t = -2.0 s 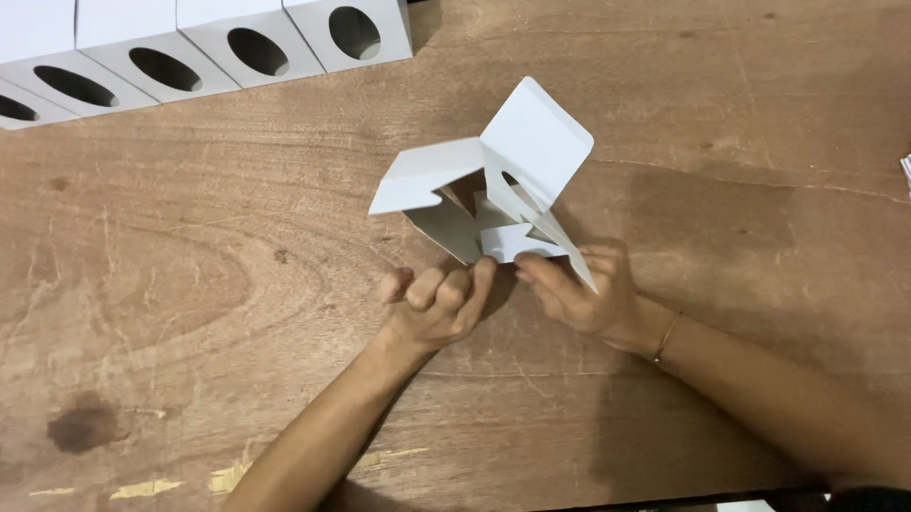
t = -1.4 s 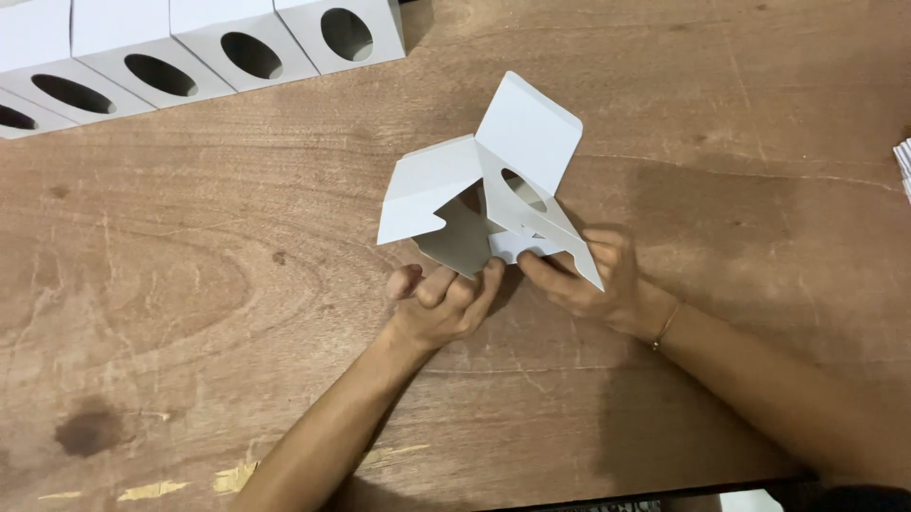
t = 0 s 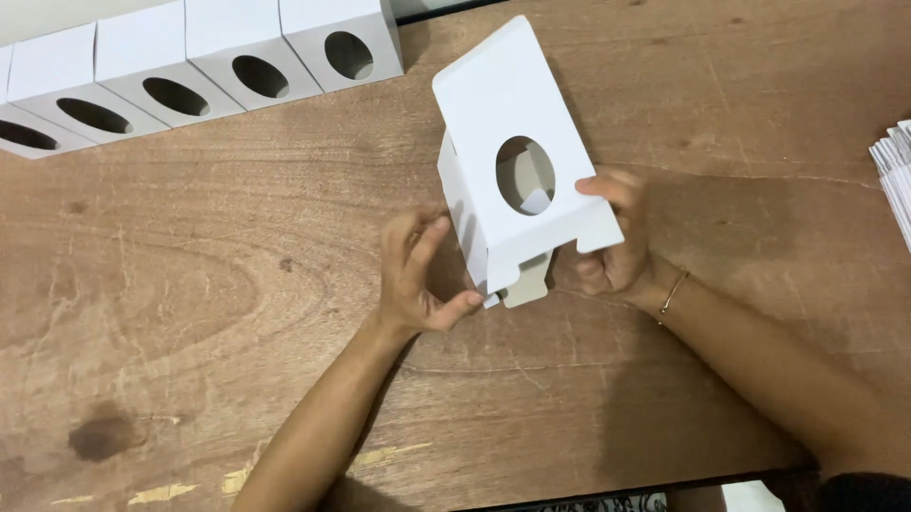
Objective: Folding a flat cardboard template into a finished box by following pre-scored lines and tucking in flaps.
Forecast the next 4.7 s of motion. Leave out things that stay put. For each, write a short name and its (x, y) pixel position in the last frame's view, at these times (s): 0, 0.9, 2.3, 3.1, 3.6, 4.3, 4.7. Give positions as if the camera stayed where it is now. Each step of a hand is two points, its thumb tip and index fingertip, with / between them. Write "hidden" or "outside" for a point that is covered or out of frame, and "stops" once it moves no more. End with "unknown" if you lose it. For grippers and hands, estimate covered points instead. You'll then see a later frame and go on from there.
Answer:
white cardboard box with oval window: (518, 174) (445, 168) (474, 183) (478, 190) (515, 162) (489, 187) (488, 190)
left hand: (487, 300)/(450, 217) (416, 237)/(417, 201) (488, 255)/(451, 216) (481, 261)/(450, 227) (505, 299)/(517, 284) (481, 270)/(489, 261) (495, 275)/(503, 265)
right hand: (583, 267)/(579, 214) (533, 295)/(550, 293) (536, 236)/(532, 222) (527, 238)/(509, 220) (546, 233)/(529, 221) (529, 260)/(517, 265) (527, 258)/(519, 268)

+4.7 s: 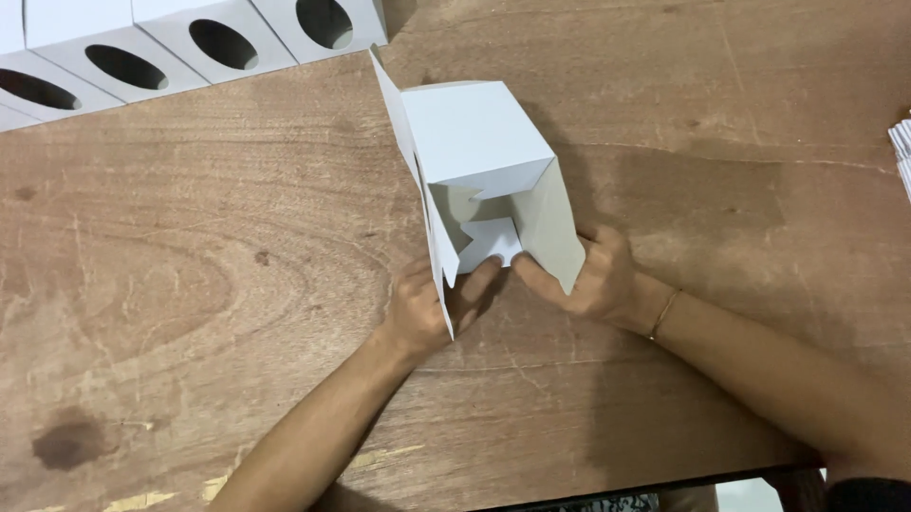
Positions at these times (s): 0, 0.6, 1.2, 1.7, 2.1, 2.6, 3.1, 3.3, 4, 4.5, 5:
white cardboard box with oval window: (484, 176) (484, 183) (491, 175) (488, 175) (495, 172) (490, 167) (499, 157) (502, 157) (486, 156) (500, 153) (507, 152)
left hand: (491, 271)/(499, 259) (480, 273)/(500, 268) (492, 272)/(491, 269) (478, 271)/(474, 281) (476, 268)/(474, 278) (477, 267)/(485, 261) (471, 260)/(477, 255) (469, 260)/(476, 255) (469, 246)/(471, 243) (466, 253)/(463, 253) (461, 248)/(464, 255)
right hand: (526, 252)/(516, 262) (513, 259)/(512, 268) (523, 257)/(511, 264) (530, 252)/(510, 258) (532, 251)/(505, 255) (540, 263)/(513, 253) (543, 257)/(524, 243) (543, 254)/(521, 244) (543, 252)/(521, 242) (543, 246)/(521, 241) (541, 242)/(523, 237)

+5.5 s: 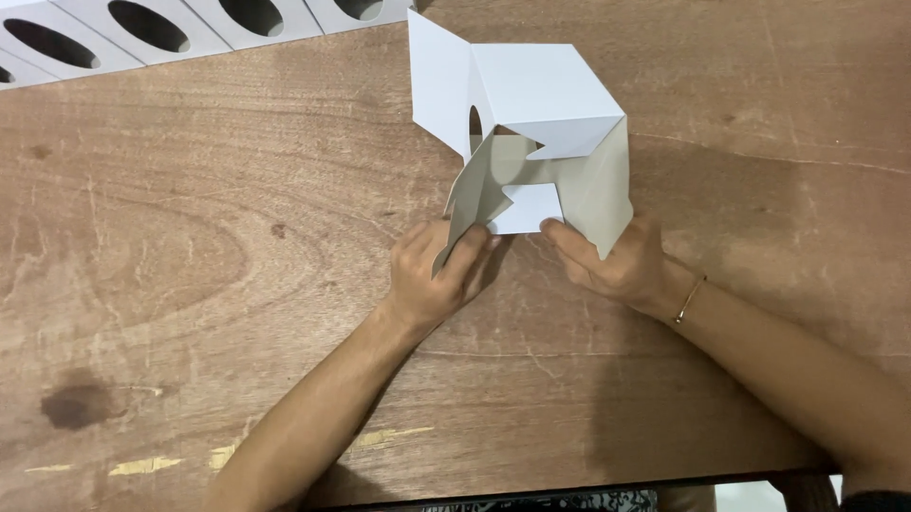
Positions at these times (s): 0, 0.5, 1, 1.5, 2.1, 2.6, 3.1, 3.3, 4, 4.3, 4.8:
white cardboard box with oval window: (535, 135) (533, 136) (531, 133) (518, 131) (562, 150) (558, 142) (538, 140) (538, 134) (527, 132) stops
left hand: (492, 233)/(487, 233) (483, 230)/(484, 236) (485, 230)/(490, 235) (479, 228)/(486, 234) (519, 259)/(518, 260) (517, 249)/(516, 249) (505, 241)/(507, 247) (501, 237)/(504, 246) (491, 229)/(495, 237) stops
right hand: (561, 229)/(547, 221) (557, 228)/(549, 221) (556, 221)/(548, 217) (567, 224)/(552, 221) (546, 259)/(523, 253) (551, 244)/(528, 241) (549, 228)/(534, 225) (559, 223)/(540, 227) (557, 219)/(551, 221) (555, 211)/(553, 207) (548, 223)/(551, 218)

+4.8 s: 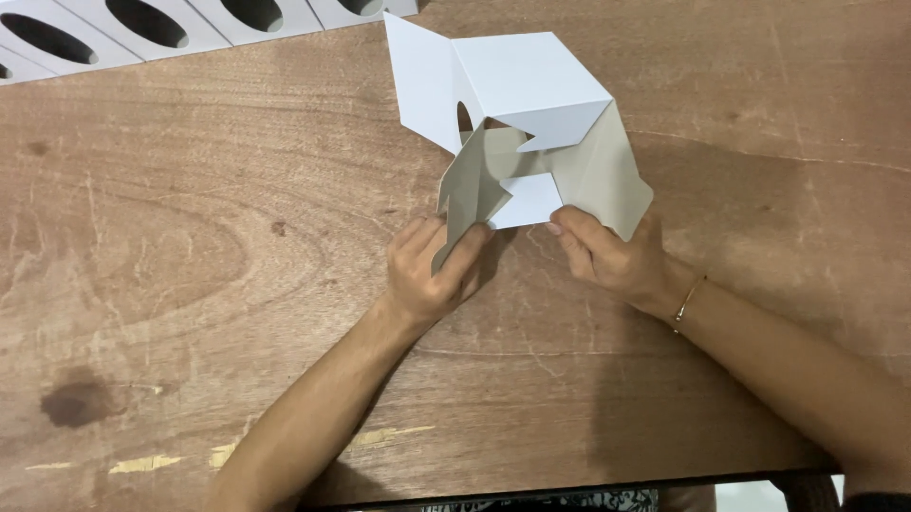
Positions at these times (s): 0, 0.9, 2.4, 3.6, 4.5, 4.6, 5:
white cardboard box with oval window: (527, 128) (525, 136) (530, 131) (513, 126) (507, 153) (503, 150) (496, 176)
left hand: (485, 229)/(492, 231) (494, 250)/(500, 245) (491, 236)/(497, 226) (476, 220)/(489, 226) (431, 200)/(421, 179) (440, 218)/(434, 196) (493, 271)/(493, 246)
right hand: (550, 222)/(553, 217) (547, 216)/(548, 207) (553, 209)/(550, 193) (571, 225)/(550, 211) (581, 243)/(585, 179) (550, 258)/(579, 171) (577, 199)/(566, 190)

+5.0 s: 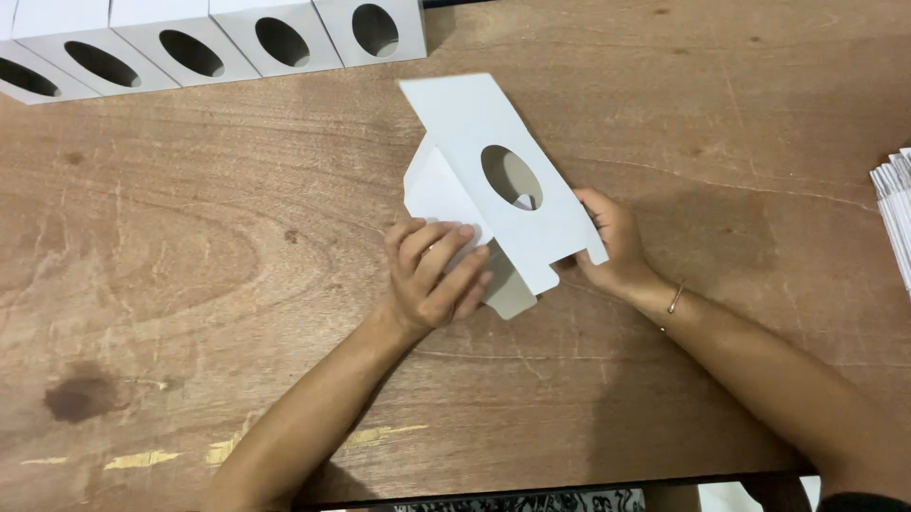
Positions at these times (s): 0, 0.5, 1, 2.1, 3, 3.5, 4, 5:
white cardboard box with oval window: (492, 192) (513, 144) (557, 147) (557, 164) (531, 165) (536, 174) (526, 178) (503, 177)
left hand: (488, 274)/(489, 251) (497, 250)/(520, 247) (514, 259)/(551, 251) (498, 252)/(491, 267) (510, 253)/(499, 263) (502, 258)/(494, 270) (499, 269)/(490, 281) (501, 267)/(490, 280)
right hand: (563, 215)/(554, 209) (575, 201)/(566, 211) (578, 177)/(543, 213) (513, 276)/(504, 261) (528, 246)/(509, 241) (535, 254)/(517, 241) (528, 259)/(512, 249) (524, 260)/(515, 255)

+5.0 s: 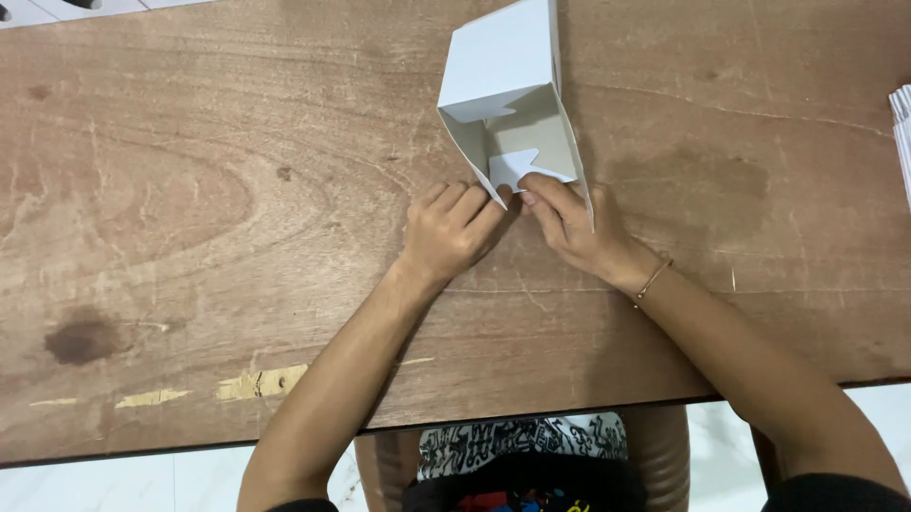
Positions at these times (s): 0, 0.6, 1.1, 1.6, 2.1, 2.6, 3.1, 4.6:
white cardboard box with oval window: (507, 102) (516, 104) (509, 105) (494, 108) (507, 136) (499, 127) (487, 126) (500, 124)
left hand: (505, 199)/(494, 214) (511, 198)/(505, 208) (504, 204)/(492, 222) (503, 206)/(486, 228) (510, 204)/(496, 242) (495, 201)/(486, 242) (487, 196)/(496, 230) (487, 200)/(489, 230)
right hand: (528, 193)/(519, 189) (535, 199)/(521, 198) (532, 198)/(521, 193) (524, 198)/(512, 194) (533, 222)/(523, 228) (532, 217)/(526, 214) (543, 210)/(537, 211) (532, 205)/(533, 207)

